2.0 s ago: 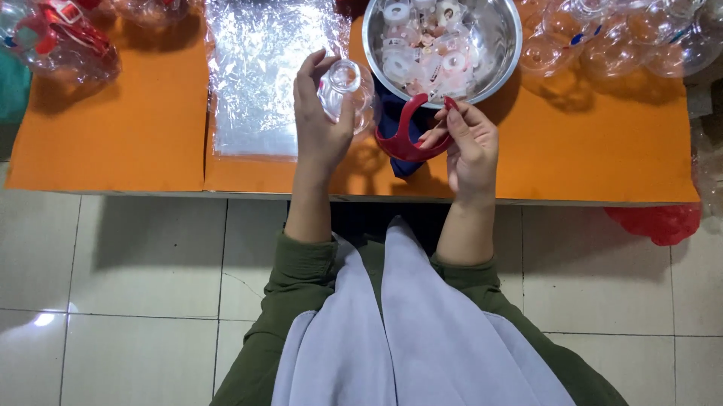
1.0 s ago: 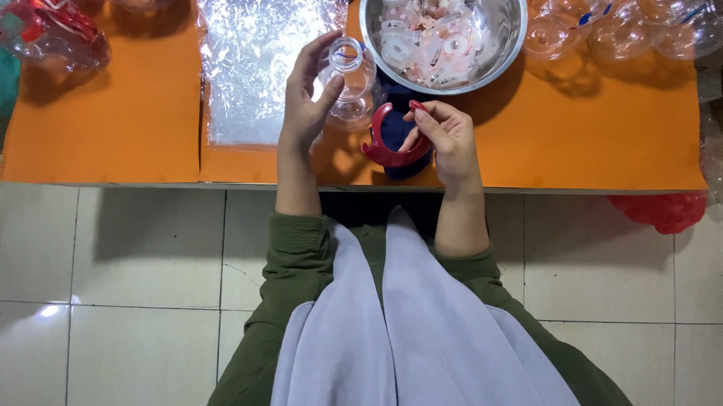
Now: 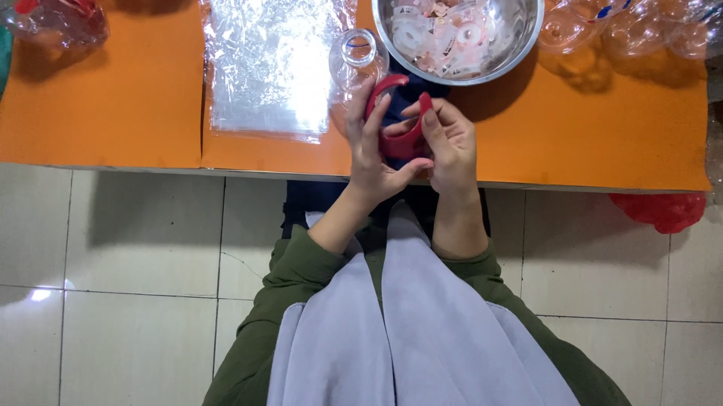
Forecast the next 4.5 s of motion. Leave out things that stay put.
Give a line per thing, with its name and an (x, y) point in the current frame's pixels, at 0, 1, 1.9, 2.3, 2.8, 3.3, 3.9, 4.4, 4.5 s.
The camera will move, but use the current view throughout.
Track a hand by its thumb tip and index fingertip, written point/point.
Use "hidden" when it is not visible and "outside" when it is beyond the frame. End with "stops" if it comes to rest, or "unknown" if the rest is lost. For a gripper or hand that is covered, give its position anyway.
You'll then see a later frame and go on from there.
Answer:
red curved plastic clip: (401, 138) (366, 133) (376, 133) (367, 112) (366, 109) (376, 116) (407, 133) (381, 115) (383, 115)
navy blue cloth: (409, 104) (422, 122) (428, 139) (414, 128) (412, 123) (388, 144) (435, 109) (392, 140) (392, 140)
left hand: (436, 161)/(386, 96) (344, 144)/(348, 92) (352, 131)/(381, 90) (351, 125)/(367, 85) (354, 126)/(375, 87) (373, 140)/(385, 82) (405, 141)/(405, 89) (375, 131)/(390, 82) (374, 127)/(396, 80)
right hand: (423, 109)/(403, 112) (435, 135)/(441, 130) (438, 140)/(430, 125) (384, 162)/(369, 150) (376, 148)/(358, 144) (384, 133)/(379, 140) (444, 96)/(435, 103) (394, 124)/(385, 134) (392, 129)/(384, 143)

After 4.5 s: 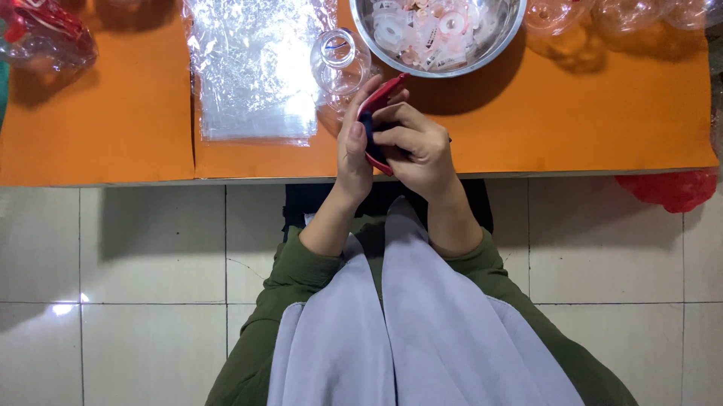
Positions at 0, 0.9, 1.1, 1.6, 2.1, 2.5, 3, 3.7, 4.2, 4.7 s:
red curved plastic clip: (366, 113) (386, 102) (363, 114) (361, 113) (363, 112) (360, 112) (361, 112) (355, 115) stops
navy blue cloth: (375, 138) (376, 131) (372, 137) (372, 135) (377, 130) (376, 132) (371, 154) (370, 154) (371, 149) (370, 158)
left hand: (357, 126)/(377, 76) (356, 131)/(384, 81) (350, 131)/(375, 82) (354, 128)/(369, 75) (362, 123)/(370, 76) (359, 121)/(370, 77) (339, 121)/(375, 78) (329, 123)/(364, 79) (326, 122)/(358, 78) (331, 127)/(363, 79)
right hand: (374, 127)/(366, 142) (377, 133)/(382, 142) (384, 129)/(374, 124) (386, 133)/(369, 129) (383, 113)/(372, 104) (378, 118)/(367, 112) (372, 152)/(360, 147) (364, 158)/(357, 154) (366, 163)/(355, 165) (372, 164)/(365, 167)

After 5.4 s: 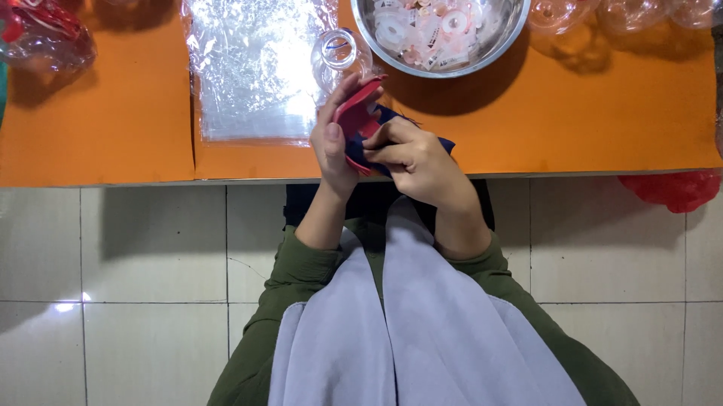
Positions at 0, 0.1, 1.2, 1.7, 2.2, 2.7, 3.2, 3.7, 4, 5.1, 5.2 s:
red curved plastic clip: (354, 118) (354, 119) (373, 116) (350, 111) (392, 120) (373, 105) (375, 116) (369, 113) (362, 105) (387, 148) (388, 148)
navy blue cloth: (373, 149) (376, 148) (382, 131) (370, 139) (401, 168) (406, 152) (412, 144) (408, 145) (391, 148) (411, 134) (410, 134)
left hand: (335, 123)/(355, 78) (335, 122)/(352, 77) (365, 130)/(372, 78) (329, 136)/(336, 66) (361, 131)/(367, 102) (354, 117)/(346, 106) (342, 122)/(346, 99) (339, 121)/(339, 104) (339, 114)/(336, 97) (381, 135)/(370, 152) (380, 132)/(371, 151)
right hand: (377, 155)/(363, 158) (385, 152)/(368, 153) (386, 127)/(378, 119) (364, 166)/(359, 132) (415, 149)/(434, 135) (424, 125)/(418, 112) (422, 111)/(420, 94) (415, 107)/(413, 95) (389, 118)/(393, 108) (412, 105)/(415, 103) (410, 105)/(413, 105)

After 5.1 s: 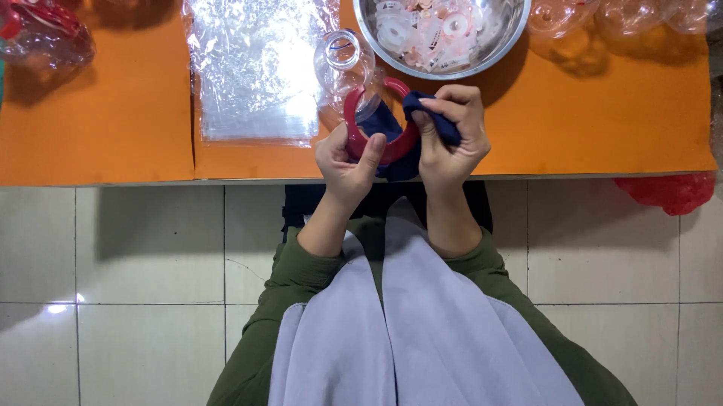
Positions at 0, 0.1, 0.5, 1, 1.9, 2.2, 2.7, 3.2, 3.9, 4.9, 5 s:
red curved plastic clip: (389, 148) (390, 147) (388, 150) (400, 128) (392, 100) (383, 132) (376, 120) (408, 128) (409, 151) (396, 116) (390, 130)
navy blue cloth: (413, 133) (412, 134) (408, 133) (440, 137) (388, 141) (411, 134) (412, 134) (439, 144) (439, 131) (400, 140) (410, 134)
left hand: (383, 135)/(371, 151) (382, 131)/(372, 151) (377, 130)/(366, 152) (373, 127)/(379, 139) (337, 139)/(370, 108) (344, 146)/(372, 114) (330, 133)/(339, 100) (356, 142)/(378, 134) (407, 161)/(388, 161) (383, 145)/(388, 139) (389, 148)/(392, 137)
right hand: (415, 104)/(418, 102) (413, 105)/(416, 105) (408, 110)/(411, 112) (462, 111)/(473, 97) (380, 137)/(380, 126) (415, 115)/(416, 98) (414, 113)/(414, 96) (459, 106)/(456, 99) (418, 122)/(423, 122) (384, 130)/(388, 127) (397, 119)/(399, 115)

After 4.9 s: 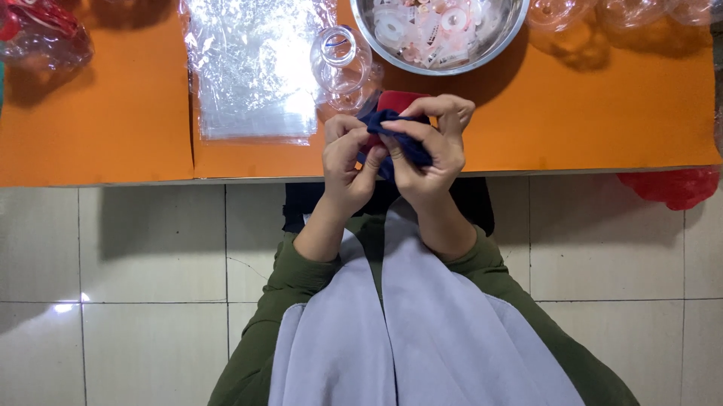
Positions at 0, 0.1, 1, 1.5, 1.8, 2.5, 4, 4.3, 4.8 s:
red curved plastic clip: (392, 114) (386, 128) (385, 140) (386, 130) (390, 103) (390, 133) (390, 107) (361, 104) (359, 114)
navy blue cloth: (395, 138) (406, 132) (427, 134) (427, 128) (394, 136) (410, 126) (390, 131) (393, 136) (386, 146)
left hand: (380, 143)/(385, 137) (386, 146)/(389, 135) (370, 147)/(373, 117) (372, 143)/(362, 129) (370, 140)/(371, 106) (384, 148)/(384, 117) (358, 137)/(368, 135) (333, 124)/(345, 118) (317, 128)/(331, 123)
right hand: (379, 128)/(384, 125) (393, 116)/(394, 112) (423, 108)/(421, 113) (438, 94)/(433, 92) (380, 134)/(378, 126) (405, 110)/(401, 107) (374, 130)/(373, 114) (381, 127)/(384, 105) (376, 137)/(370, 134)

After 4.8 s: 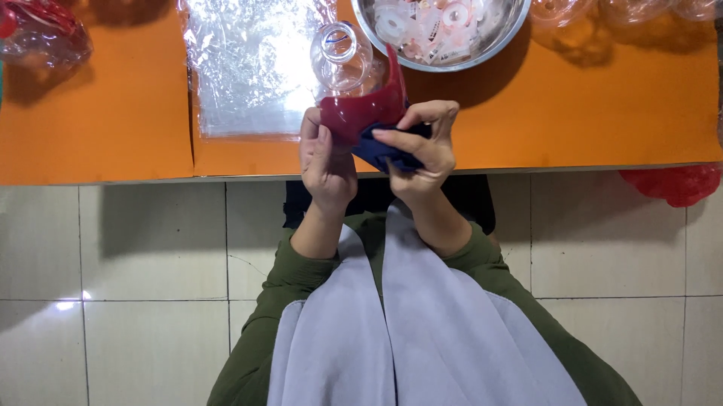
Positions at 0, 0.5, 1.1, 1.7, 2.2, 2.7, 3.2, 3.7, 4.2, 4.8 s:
red curved plastic clip: (361, 114) (374, 158) (289, 122) (318, 138) (366, 144) (363, 149) (360, 141) (359, 129) stops
navy blue cloth: (391, 148) (402, 120) (388, 128) (397, 113) (404, 101) stops
left hand: (320, 128)/(333, 123) (334, 141)/(342, 147) (241, 140)/(258, 140) (267, 142)/(292, 140) (320, 143)/(348, 145) (325, 135)/(353, 117) (333, 103)/(338, 118) (340, 87)/(338, 103) stops
right hand: (379, 137)/(373, 134) (426, 98)/(426, 84) (398, 117)/(390, 104) (415, 105)/(414, 75) (428, 103)/(406, 125) (395, 98)/(393, 123) (383, 87)/(376, 107) (375, 78)/(375, 97) (371, 72)/(373, 93) (371, 71)/(372, 90)

